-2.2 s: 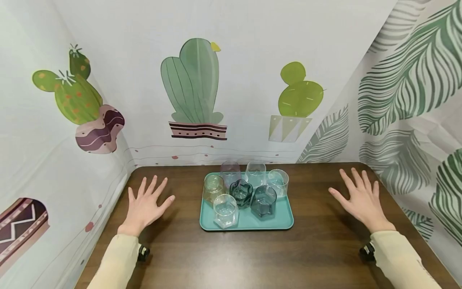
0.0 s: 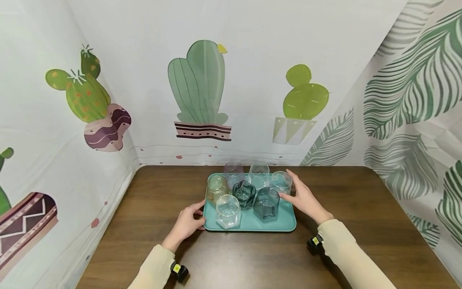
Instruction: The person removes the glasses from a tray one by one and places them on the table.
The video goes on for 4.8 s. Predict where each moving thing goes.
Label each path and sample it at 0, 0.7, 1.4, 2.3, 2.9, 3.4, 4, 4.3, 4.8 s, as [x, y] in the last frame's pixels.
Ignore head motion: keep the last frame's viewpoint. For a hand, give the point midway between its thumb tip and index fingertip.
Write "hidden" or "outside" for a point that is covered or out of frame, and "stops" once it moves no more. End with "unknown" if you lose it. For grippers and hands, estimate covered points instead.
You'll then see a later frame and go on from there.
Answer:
pale blue-tinted clear glass: [281, 184] [286, 180] [323, 173] [345, 169] stops
right hand: [284, 183] [291, 179] [329, 172] [353, 166] [358, 167] [358, 168] [355, 176] [343, 178] [323, 186]

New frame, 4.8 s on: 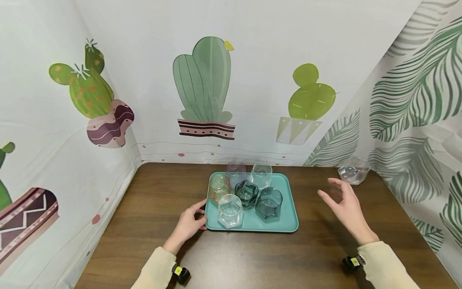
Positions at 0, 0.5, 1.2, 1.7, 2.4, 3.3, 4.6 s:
smoky grey glass: [269, 204] [269, 204] [269, 204] [270, 203] [275, 204] [315, 183] [332, 170]
right hand: [326, 187] [308, 192] [283, 199] [273, 198] [279, 201] [321, 180] [336, 167]

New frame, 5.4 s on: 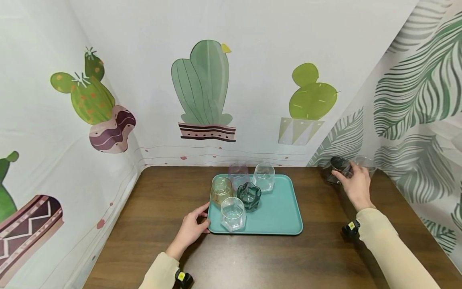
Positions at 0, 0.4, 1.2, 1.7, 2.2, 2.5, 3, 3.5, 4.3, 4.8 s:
dark green twisted glass: [249, 197] [249, 197] [249, 197] [249, 197] [249, 197] [249, 197] [249, 197] [249, 196] [250, 196] [259, 201]
right hand: [343, 168] [346, 169] [340, 176] [321, 183] [296, 190] [281, 194] [261, 196] [253, 194] [252, 195] [260, 200]

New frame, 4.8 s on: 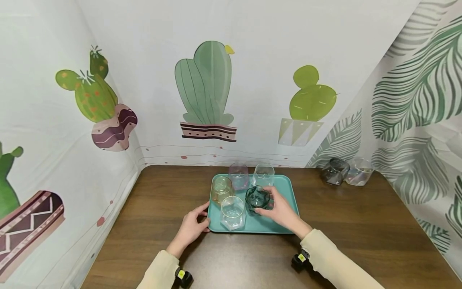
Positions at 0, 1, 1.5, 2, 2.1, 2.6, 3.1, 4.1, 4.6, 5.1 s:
dark green twisted glass: [258, 201] [285, 199] [304, 184] [310, 177] [310, 177] [310, 177] [313, 177] [315, 174] stops
right hand: [260, 200] [286, 196] [307, 180] [314, 172] [314, 172] [315, 172] [318, 175] [322, 174] [318, 176] [293, 177]

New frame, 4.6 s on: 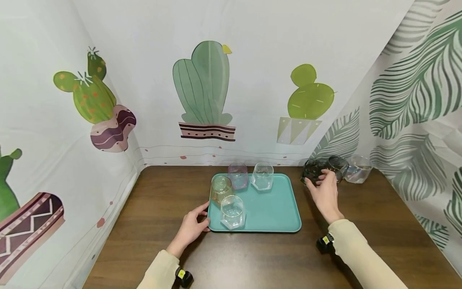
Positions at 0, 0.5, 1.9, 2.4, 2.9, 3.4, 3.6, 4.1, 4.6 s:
clear hexagonal glass: [262, 177] [262, 177] [264, 177] [269, 185] [280, 188] [299, 192] [308, 193] [333, 194] [352, 193]
right hand: [316, 174] [292, 176] [266, 174] [271, 180] [283, 184] [302, 188] [312, 190] [338, 190] [359, 191]

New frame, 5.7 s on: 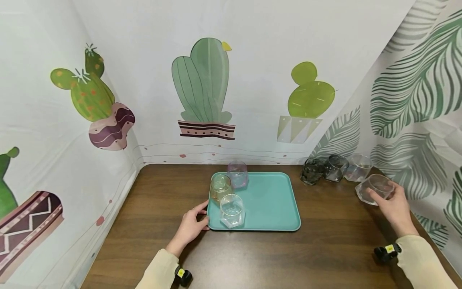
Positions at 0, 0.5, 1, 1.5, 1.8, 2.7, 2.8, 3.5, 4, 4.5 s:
right hand: [384, 187] [382, 187] [390, 188] [392, 188] [381, 186] [340, 184] [336, 184] [299, 189] [272, 196] [250, 202]

